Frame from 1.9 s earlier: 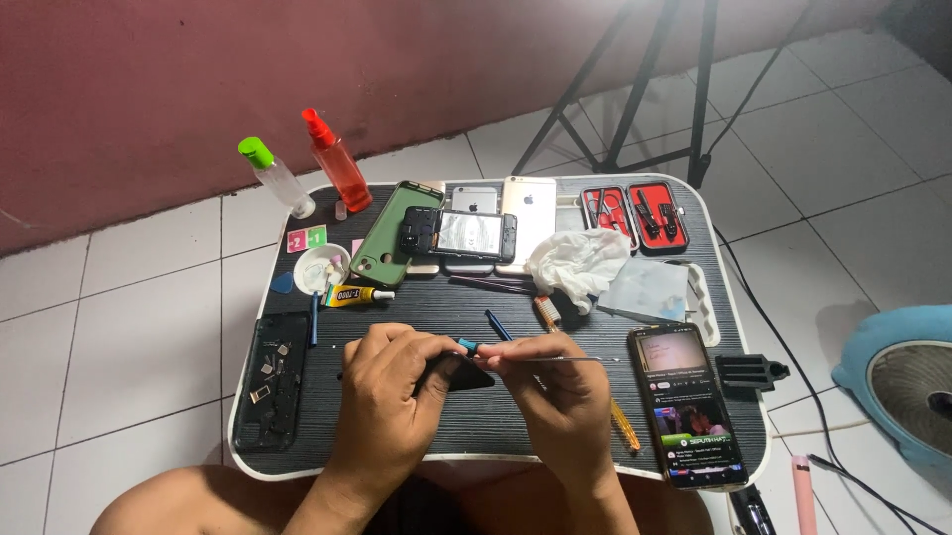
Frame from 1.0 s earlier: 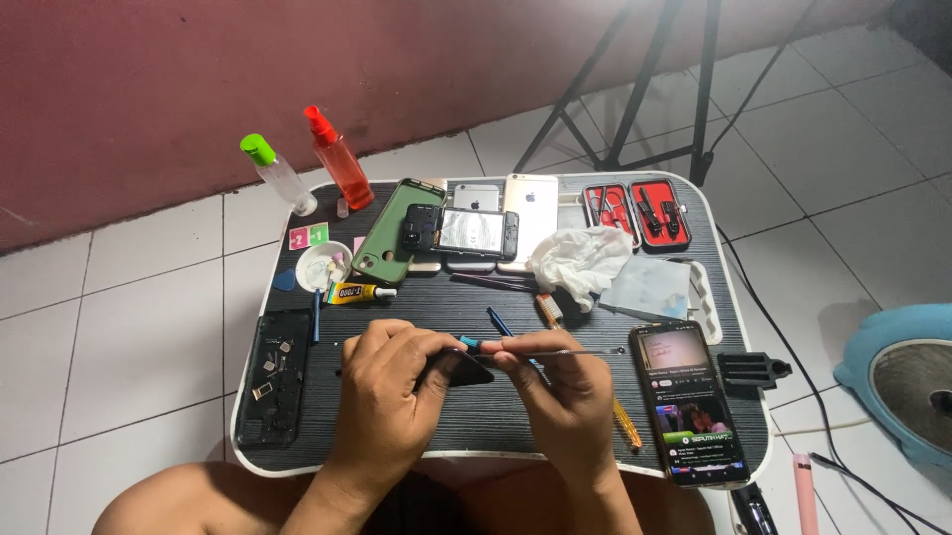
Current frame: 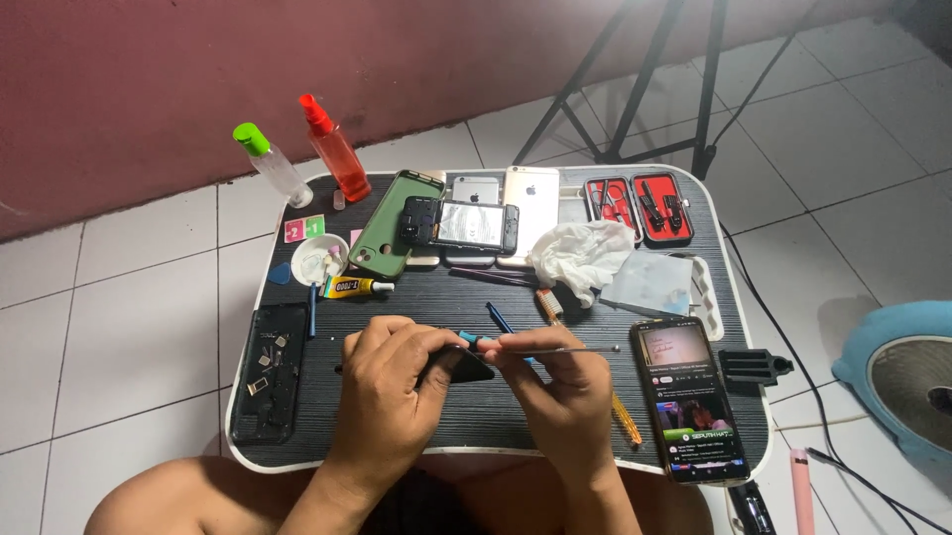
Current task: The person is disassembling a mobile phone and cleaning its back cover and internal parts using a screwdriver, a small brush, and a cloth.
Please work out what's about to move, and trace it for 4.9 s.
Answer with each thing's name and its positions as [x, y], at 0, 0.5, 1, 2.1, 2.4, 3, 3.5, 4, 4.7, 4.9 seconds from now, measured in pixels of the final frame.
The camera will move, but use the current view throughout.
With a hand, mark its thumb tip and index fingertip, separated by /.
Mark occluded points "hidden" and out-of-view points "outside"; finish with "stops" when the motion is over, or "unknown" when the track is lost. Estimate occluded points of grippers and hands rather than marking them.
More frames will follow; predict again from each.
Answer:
left hand: [460, 359]/[463, 343] [463, 359]/[463, 344] [460, 361]/[463, 345] [455, 356]/[455, 342] [450, 356]/[453, 340] [452, 359]/[454, 345] [452, 364]/[439, 332] [453, 365]/[439, 332] [451, 359]/[442, 341] [451, 365]/[442, 344]
right hand: [495, 362]/[501, 344] [495, 360]/[503, 347] [490, 363]/[505, 352] [510, 356]/[521, 341] [505, 361]/[520, 344] [502, 363]/[510, 336] [516, 353]/[517, 335] [513, 355]/[514, 338] [501, 363]/[507, 345] [497, 361]/[503, 346]

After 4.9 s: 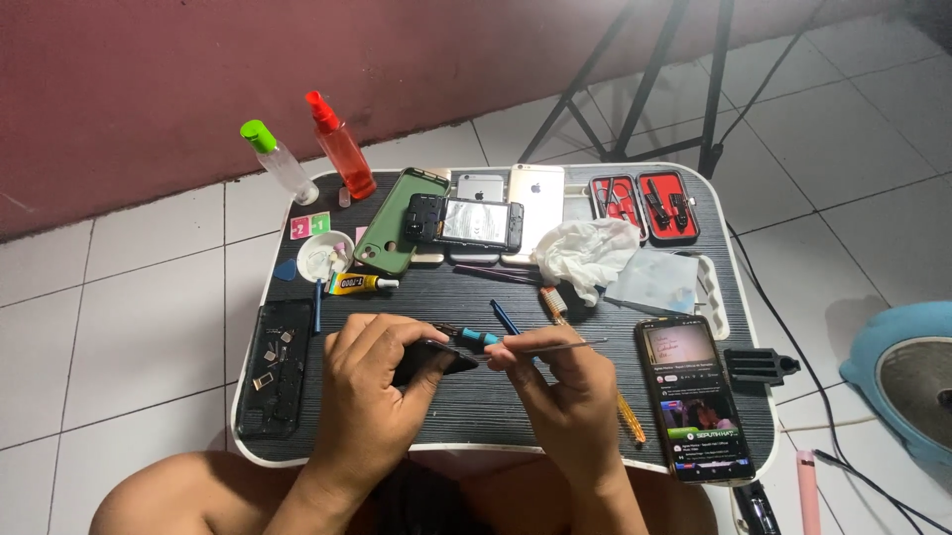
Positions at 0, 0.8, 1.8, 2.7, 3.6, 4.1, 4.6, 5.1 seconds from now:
thin metal pry tool: [538, 349] [538, 351] [557, 340] [545, 353] [543, 349] [543, 354] [555, 350] [561, 347]
right hand: [500, 360]/[505, 345] [492, 361]/[503, 342] [512, 357]/[523, 328] [507, 364]/[505, 342] [495, 357]/[503, 337] [498, 368]/[497, 334] [500, 364]/[511, 338] [506, 363]/[518, 339]

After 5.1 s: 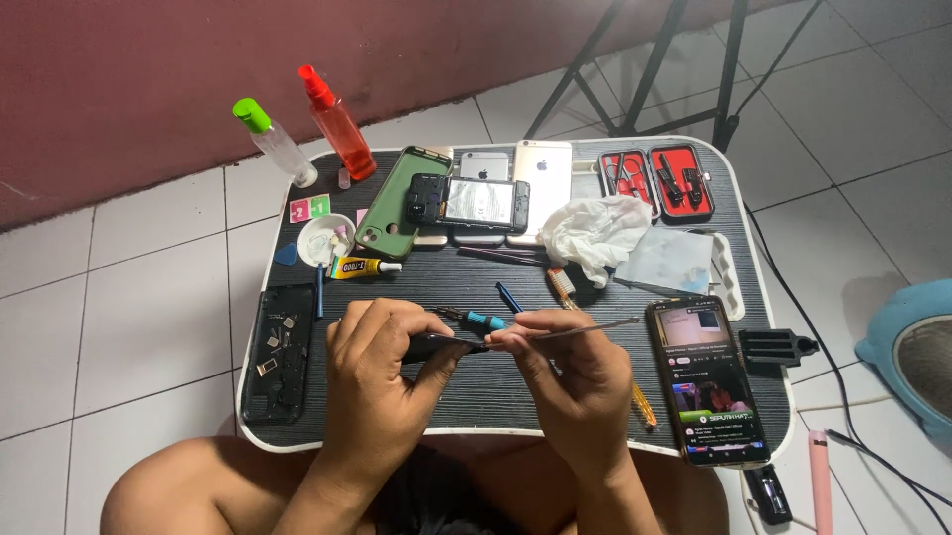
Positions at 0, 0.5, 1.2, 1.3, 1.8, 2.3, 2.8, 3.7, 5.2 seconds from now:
black phone without back cover: [418, 348] [419, 346] [418, 348] [419, 350] [409, 359] [396, 379] [396, 378] [395, 383] [416, 382]
thin metal pry tool: [565, 331] [563, 334] [557, 337] [566, 325] [837, 349] [821, 323] [849, 334] [808, 318] [782, 377]
left hand: [467, 351]/[448, 336] [468, 350]/[449, 334] [464, 354]/[450, 338] [467, 355]/[450, 338] [455, 367]/[436, 345] [446, 387]/[421, 366] [448, 389]/[423, 364] [449, 391]/[425, 370] [470, 393]/[446, 372]
right hand: [508, 348]/[521, 324] [504, 349]/[517, 327] [501, 351]/[505, 317] [513, 347]/[513, 316] [715, 377]/[795, 368] [709, 360]/[797, 354] [714, 363]/[799, 361] [696, 356]/[780, 349] [773, 432]/[773, 421]

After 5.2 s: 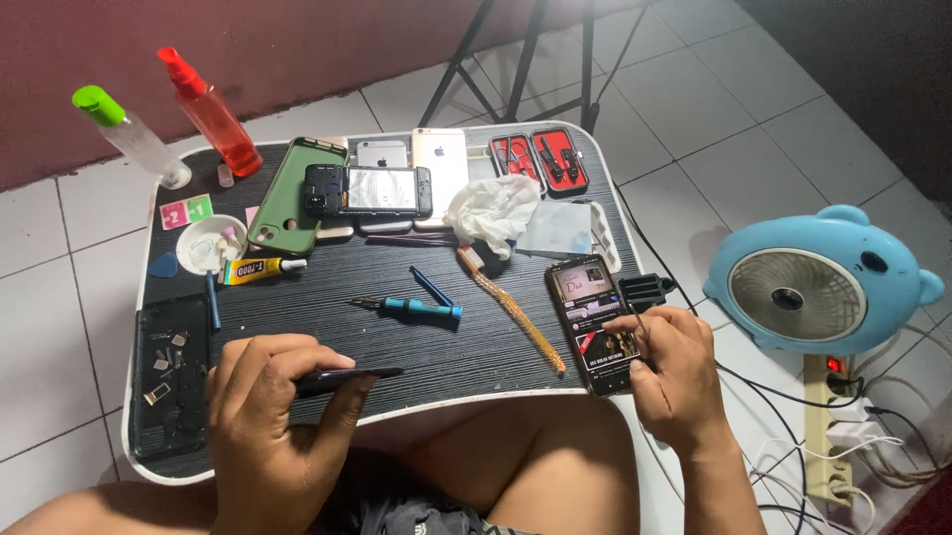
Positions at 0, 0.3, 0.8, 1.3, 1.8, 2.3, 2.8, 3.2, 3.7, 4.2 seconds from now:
black phone without back cover: [312, 383] [311, 389] [310, 407] [304, 413] [344, 415] [352, 422] [392, 390] [386, 386] stops
thin metal pry tool: [643, 330] [677, 357] [451, 345] [694, 398] [647, 336] [646, 321] [649, 311] [641, 311] [638, 310] [641, 318]
left hand: [373, 387]/[344, 368] [372, 391]/[337, 367] [342, 375]/[306, 328] [326, 379]/[296, 382] [354, 386]/[342, 393] [347, 387]/[331, 354] [373, 331]/[378, 320] [361, 325]/[374, 308] [359, 325]/[366, 314] [354, 320]/[366, 304]
right hand: [641, 376]/[640, 367] [678, 388]/[668, 379] [435, 348]/[422, 367] [678, 423]/[665, 425] [644, 356]/[612, 342] [645, 344]/[618, 334] [645, 337]/[619, 310] [637, 331]/[611, 315] [636, 336]/[609, 311] [642, 344]/[615, 336]

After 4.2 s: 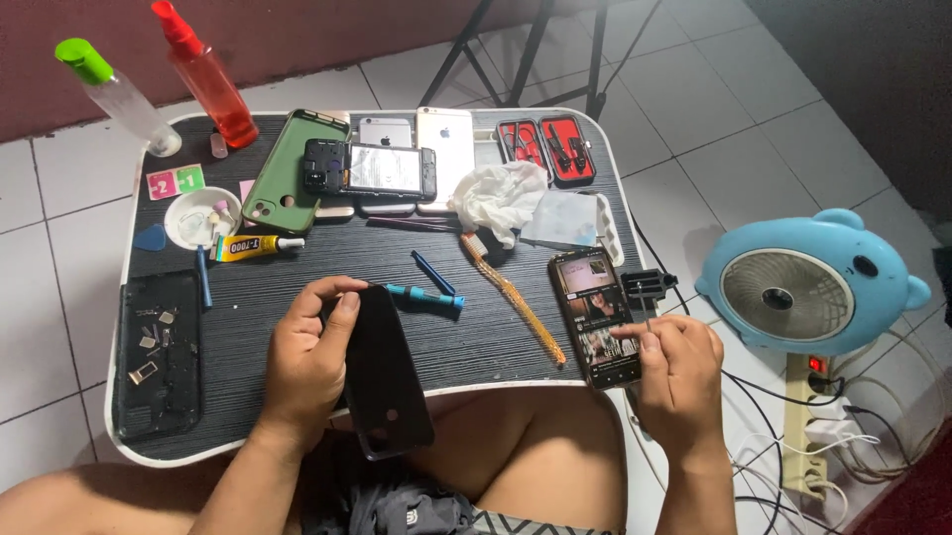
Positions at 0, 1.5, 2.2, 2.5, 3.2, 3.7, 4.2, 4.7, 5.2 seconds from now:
black phone without back cover: [382, 370] [381, 367] [382, 365] [381, 366] [381, 364] [367, 376] [334, 373] [333, 352] [335, 349]
thin metal pry tool: [646, 318] [649, 320] [657, 330] [666, 339] [661, 327] [560, 227] [478, 289] [471, 298] [471, 298]
left hand: [354, 305]/[367, 290] [349, 305]/[350, 289] [350, 302]/[354, 274] [348, 304]/[351, 273] [348, 302]/[343, 267] [374, 313]/[373, 280] [357, 351]/[351, 339] [366, 349]/[363, 329] [369, 346]/[366, 326]
right hand: [646, 344]/[618, 335] [647, 344]/[615, 332] [652, 352]/[622, 342] [664, 365]/[626, 354] [658, 347]/[621, 337] [526, 246]/[520, 225] [446, 302]/[451, 286] [425, 318]/[448, 302] [428, 318]/[446, 300]

